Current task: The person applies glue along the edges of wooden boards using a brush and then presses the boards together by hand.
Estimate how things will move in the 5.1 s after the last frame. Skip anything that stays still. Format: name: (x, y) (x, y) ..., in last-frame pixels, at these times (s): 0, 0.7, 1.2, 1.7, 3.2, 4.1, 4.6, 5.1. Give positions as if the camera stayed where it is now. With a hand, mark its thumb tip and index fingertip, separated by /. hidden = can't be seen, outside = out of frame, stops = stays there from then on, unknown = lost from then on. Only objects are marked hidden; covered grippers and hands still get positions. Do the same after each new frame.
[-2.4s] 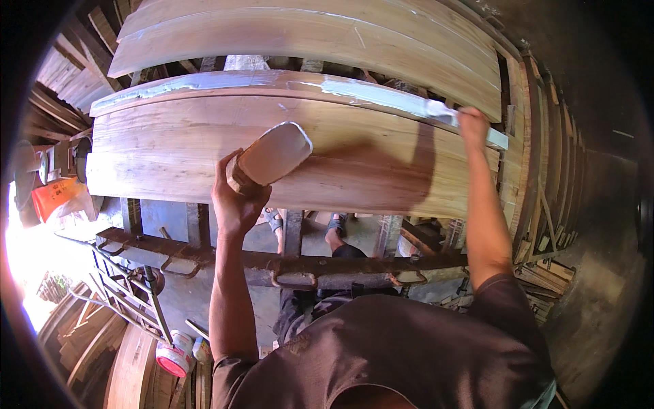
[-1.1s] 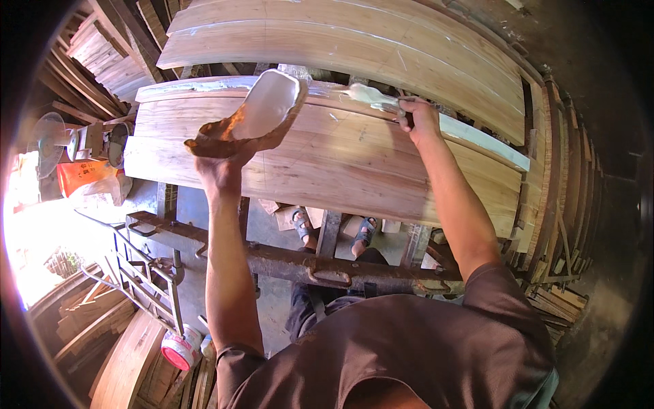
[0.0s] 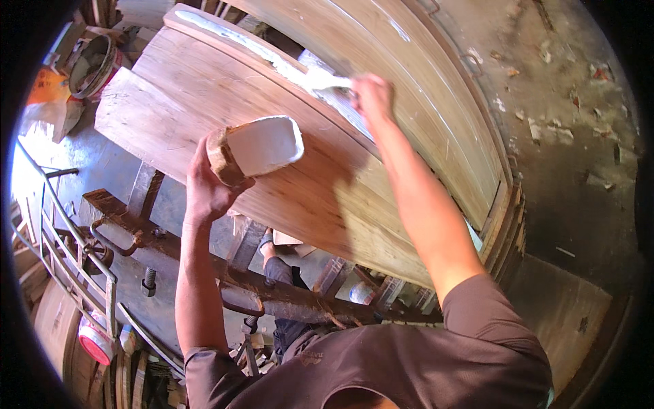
cut-open plastic glue jug: (255, 149) (232, 136) (233, 136) (232, 137) (237, 138) (211, 145) (188, 131) (313, 192)
glue brush: (331, 82) (338, 95) (181, 2) (302, 51) (197, 3) (373, 130) (418, 177) (385, 132)
left hand: (251, 178)/(229, 131) (222, 163)/(196, 124) (224, 161)/(196, 122) (223, 163)/(194, 121) (225, 165)/(198, 123) (215, 176)/(198, 151) (201, 159)/(193, 152) (311, 218)/(300, 190)
right hand: (357, 85)/(354, 84) (364, 94)/(362, 93) outside (328, 44)/(326, 43) outside (386, 141)/(384, 137) (421, 186)/(418, 186) (394, 147)/(393, 143)

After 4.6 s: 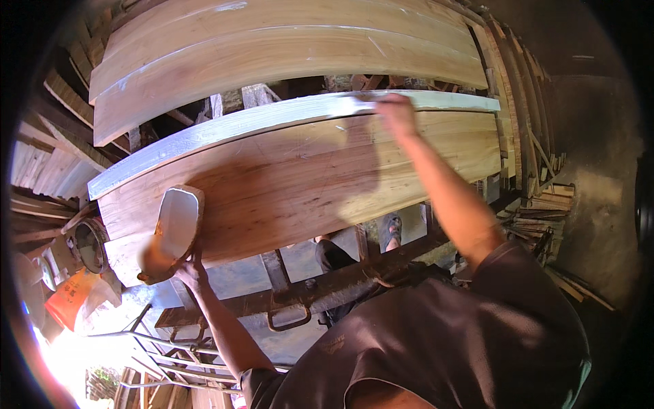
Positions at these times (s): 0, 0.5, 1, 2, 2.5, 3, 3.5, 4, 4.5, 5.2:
cut-open plastic glue jug: (173, 234) (291, 196) (332, 201) (322, 198) (353, 188) (341, 206) (253, 244) (248, 245) (253, 233) (245, 240)
glue brush: (366, 100) (286, 102) (475, 96) (499, 108) (495, 114) (443, 102) (266, 113) (200, 159) hidden hidden
left hand: (195, 243)/(189, 240) (295, 219)/(268, 207) (335, 221)/(313, 212) (326, 224)/(304, 212) (350, 216)/(323, 201) (334, 227)/(308, 203) (266, 247)/(233, 234) (260, 246)/(234, 234) (271, 254)/(246, 243) (291, 128)/(285, 119)
right hand: (376, 106)/(374, 107) (309, 104)/(306, 100) (475, 96)/(474, 97) (499, 115)/(501, 112) (501, 117)/(499, 115) (456, 107)/(456, 104) (279, 95)/(279, 91) (215, 143)/(222, 143) (309, 217)/(322, 186) (453, 124)/(453, 120)

